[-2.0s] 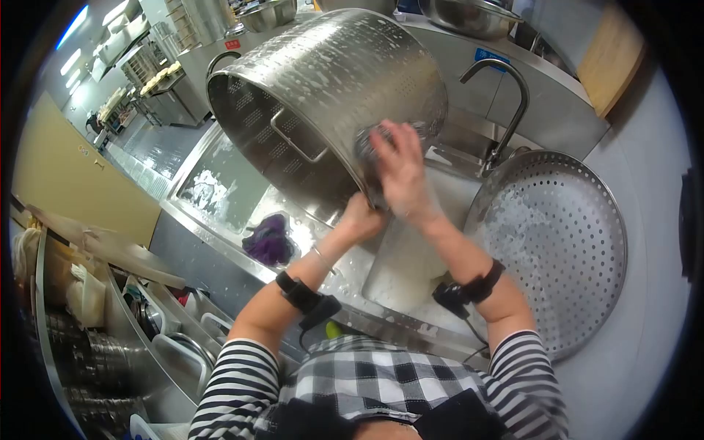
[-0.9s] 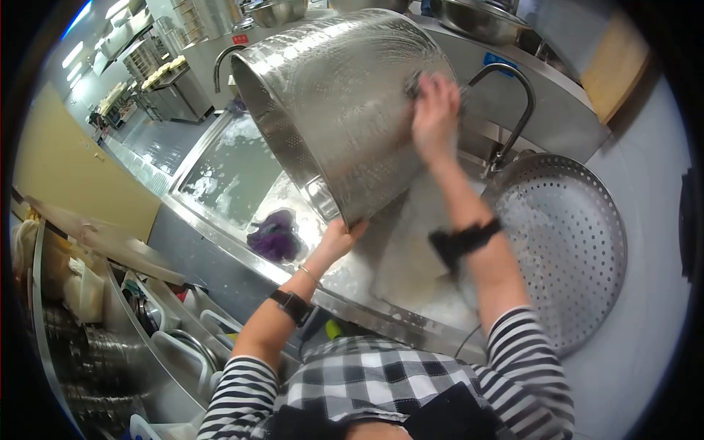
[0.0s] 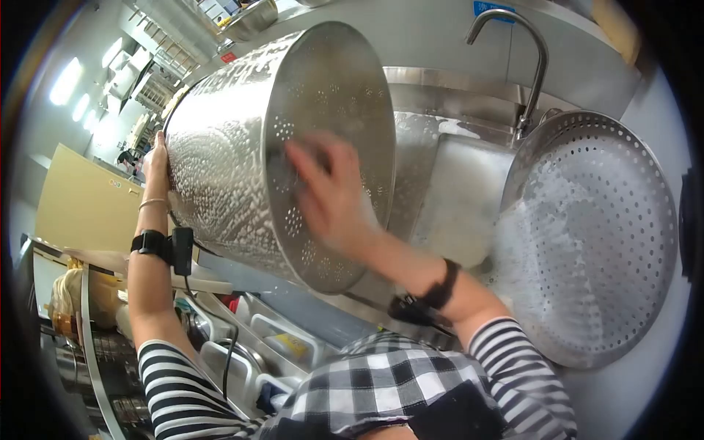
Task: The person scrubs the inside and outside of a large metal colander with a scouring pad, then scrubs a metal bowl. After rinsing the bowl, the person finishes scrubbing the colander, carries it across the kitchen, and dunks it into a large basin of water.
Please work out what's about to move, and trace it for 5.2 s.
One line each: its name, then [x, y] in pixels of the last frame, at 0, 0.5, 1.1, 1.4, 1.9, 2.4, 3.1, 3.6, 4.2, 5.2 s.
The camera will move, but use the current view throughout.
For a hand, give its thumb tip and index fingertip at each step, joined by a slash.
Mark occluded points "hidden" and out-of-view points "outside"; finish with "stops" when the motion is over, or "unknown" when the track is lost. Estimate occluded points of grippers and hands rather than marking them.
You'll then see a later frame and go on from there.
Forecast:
large perforated steel colander pot: [284, 156] [280, 160] [265, 163] [266, 162] [278, 154] [270, 182] [270, 157] [267, 159] [265, 144] [273, 162]
steel wool scouring pad: [303, 163] [295, 110] [310, 187] [335, 97] [350, 241] [393, 138] [284, 216] [389, 112] [405, 159] hidden
purple cloth: [284, 253] [284, 253] [284, 253] [284, 253] [284, 253] [284, 253] [284, 253] [284, 253] [284, 253] [376, 233]
left hand: [160, 132]/[165, 152] [153, 165]/[167, 166] [147, 168]/[163, 167] [157, 133]/[170, 146] [166, 120]/[178, 136] [158, 167]/[171, 173] [156, 175]/[173, 174] [159, 186]/[177, 185] [168, 170]/[183, 171] [189, 187]/[203, 177]
right hand: [307, 189]/[295, 146] [309, 128]/[297, 97] [312, 209]/[300, 189] [331, 63]/[334, 61] [359, 263]/[344, 259] [390, 136]/[388, 131] [275, 246]/[259, 239] [383, 99]/[385, 96] [394, 144]/[398, 134] [412, 243]/[404, 237]

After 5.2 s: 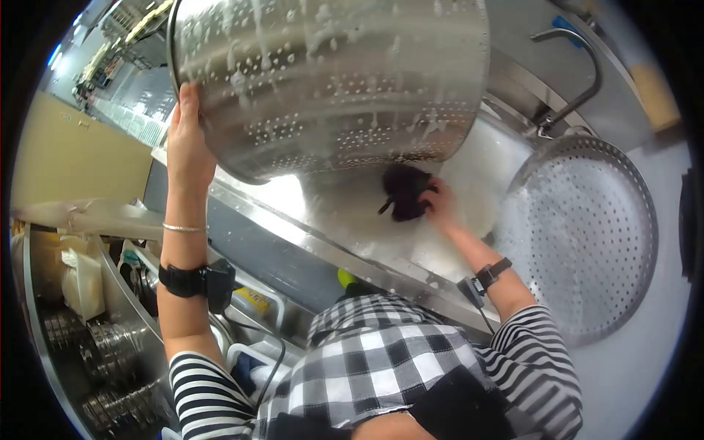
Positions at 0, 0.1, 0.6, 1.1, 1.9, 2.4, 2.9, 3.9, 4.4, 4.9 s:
large perforated steel colander pot: [328, 77] [337, 78] [327, 47] [304, 46] [304, 59] [303, 54] [301, 54] [310, 44] [317, 54] [368, 51]
steel wool scouring pad: hidden hidden [437, 85] [437, 85] [437, 85] [437, 85] [437, 85] [439, 136] [430, 140] hidden
purple cloth: [406, 191] [438, 184] [487, 192] [449, 67] [461, 170] [440, 17] [412, 171] [439, 169] [455, 213] [570, 44]
left hand: [183, 90]/[204, 80] [198, 97]/[218, 87] [178, 81]/[193, 78] [166, 7]/[166, 36] [150, 84]/[176, 87] [163, 95]/[187, 92] [163, 86]/[189, 84] [166, 83]/[194, 84] [177, 119]/[204, 106] [246, 126]/[270, 113]
right hand: [430, 206]/[423, 199] [451, 203]/[448, 194] [484, 175]/[480, 162] [421, 98]/[426, 73] [463, 162]/[460, 152] [441, 27]/[443, 11] [406, 148]/[404, 141] [436, 187]/[425, 166] [463, 218]/[455, 211] unknown

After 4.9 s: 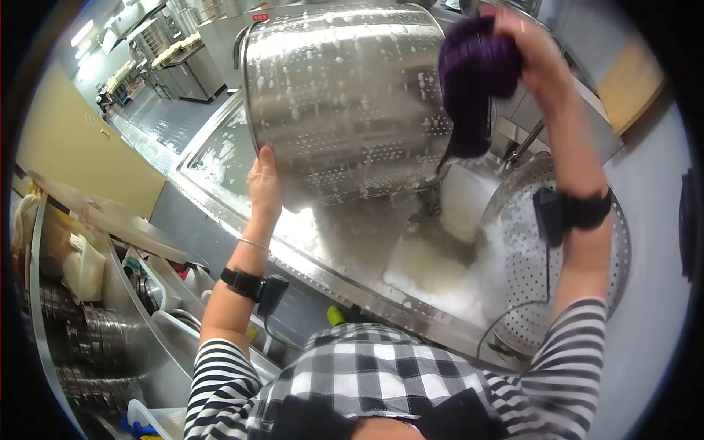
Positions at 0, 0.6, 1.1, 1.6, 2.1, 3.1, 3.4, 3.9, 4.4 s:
large perforated steel colander pot: [347, 104] [366, 100] [348, 92] [341, 96] [341, 88] [341, 100] [330, 95] [317, 92] [314, 103]
purple cloth: [476, 75] [288, 49] [417, 80] [430, 77] [361, 109] [450, 91] [406, 116] [399, 96] [424, 229]
left hand: [263, 149]/[279, 145] [318, 161]/[325, 177] [341, 175]/[341, 185] [374, 126]/[370, 126] [353, 193]/[356, 184] [367, 218]/[364, 209] [393, 179]/[382, 179] [362, 182]/[356, 181] [355, 199]/[341, 175]
right hand: [494, 27]/[481, 18] [293, 46]/[285, 21] [418, 97]/[420, 65] [432, 81]/[429, 56] [368, 128]/[344, 111] [456, 91]/[458, 64] [417, 128]/[405, 102] [408, 107]/[399, 81] [445, 236]/[439, 231]

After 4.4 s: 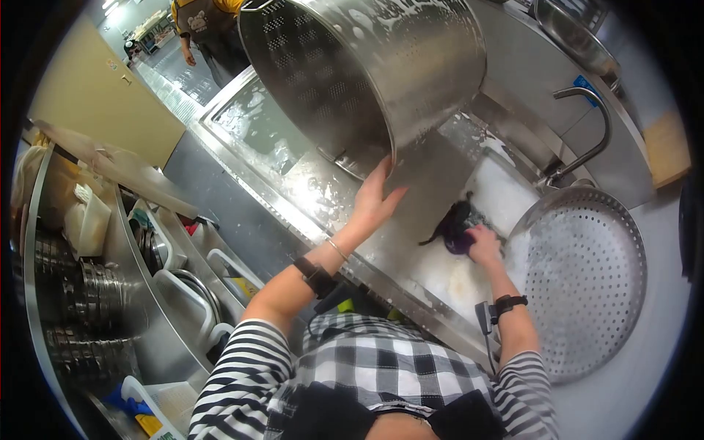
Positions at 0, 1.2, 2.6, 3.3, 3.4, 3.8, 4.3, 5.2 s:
large perforated steel colander pot: [363, 71] [298, 67] [287, 76] [287, 76] [287, 76] [287, 76] [287, 76] [279, 76]
purple cloth: [458, 228] [465, 252] [454, 253] [482, 248] [481, 245] [477, 250] [485, 258] [456, 166]
left hand: [404, 188]/[392, 159] [263, 82]/[269, 90] [448, 251]/[449, 256] [493, 234]/[498, 250] [498, 245]/[495, 255] [495, 262]/[490, 255] [511, 269]/[502, 273] [278, 148]/[276, 157]
right hand: [478, 241]/[472, 234] [476, 255]/[474, 243] [475, 265]/[478, 250] [500, 240]/[493, 229] [496, 238]/[492, 230] [484, 244]/[485, 235] [491, 244]/[490, 237] [392, 138]/[404, 125]

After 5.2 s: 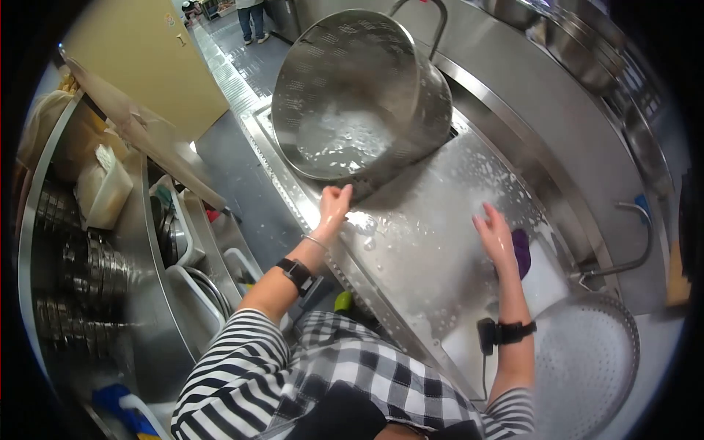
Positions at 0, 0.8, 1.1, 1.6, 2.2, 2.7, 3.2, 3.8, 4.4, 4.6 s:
large perforated steel colander pot: [361, 97] [367, 107] [372, 109] [372, 105] [377, 104] [385, 122] [358, 116] [360, 114] [365, 116] [359, 116]
left hand: [349, 187]/[341, 192] [282, 137]/[268, 135] [283, 110]/[281, 111] [297, 43]/[292, 45] [335, 12]/[330, 12] [293, 75]/[291, 76] [288, 122]/[279, 121] [296, 55]/[295, 53] [333, 32]/[329, 22] [294, 79]/[283, 68]
right hand: [475, 219]/[486, 205] [434, 129]/[441, 140] [428, 148]/[428, 161] [373, 196]/[366, 205] [320, 172]/[313, 174] [407, 85]/[424, 68] [383, 56]/[379, 41] [378, 171]/[395, 174] [412, 70]/[416, 62] [416, 99]/[422, 92]

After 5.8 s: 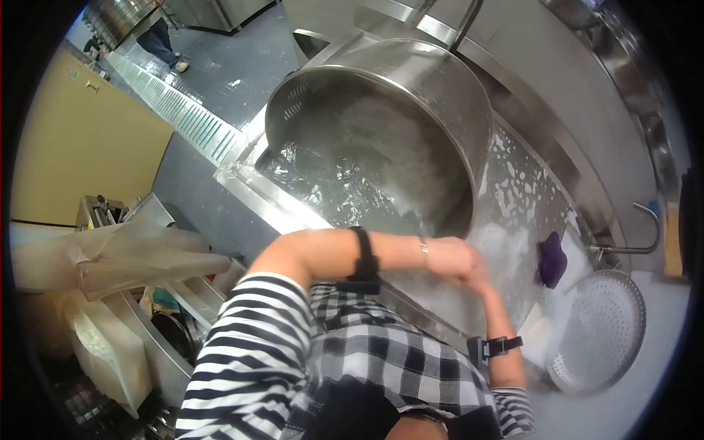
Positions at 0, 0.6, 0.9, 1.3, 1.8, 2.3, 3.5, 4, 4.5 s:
large perforated steel colander pot: [380, 137] [404, 154] [410, 154] [394, 179] [387, 188] [365, 181] [293, 211] [283, 163] [241, 161]
left hand: [459, 288]/[461, 279] [466, 120]/[461, 121] [413, 186]/[410, 183] [345, 249]/[347, 240] [321, 288]/[322, 276] [323, 302]/[327, 285] [240, 293]/[252, 273] [283, 269]/[266, 252] [261, 241]/[278, 222]
right hand: [453, 268]/[461, 249] [476, 210]/[476, 196] [487, 184]/[490, 169] [467, 135]/[469, 117] [468, 174]/[474, 167] [403, 319]/[409, 321] [304, 395]/[319, 393] [204, 318]/[201, 311] [231, 275]/[225, 261]

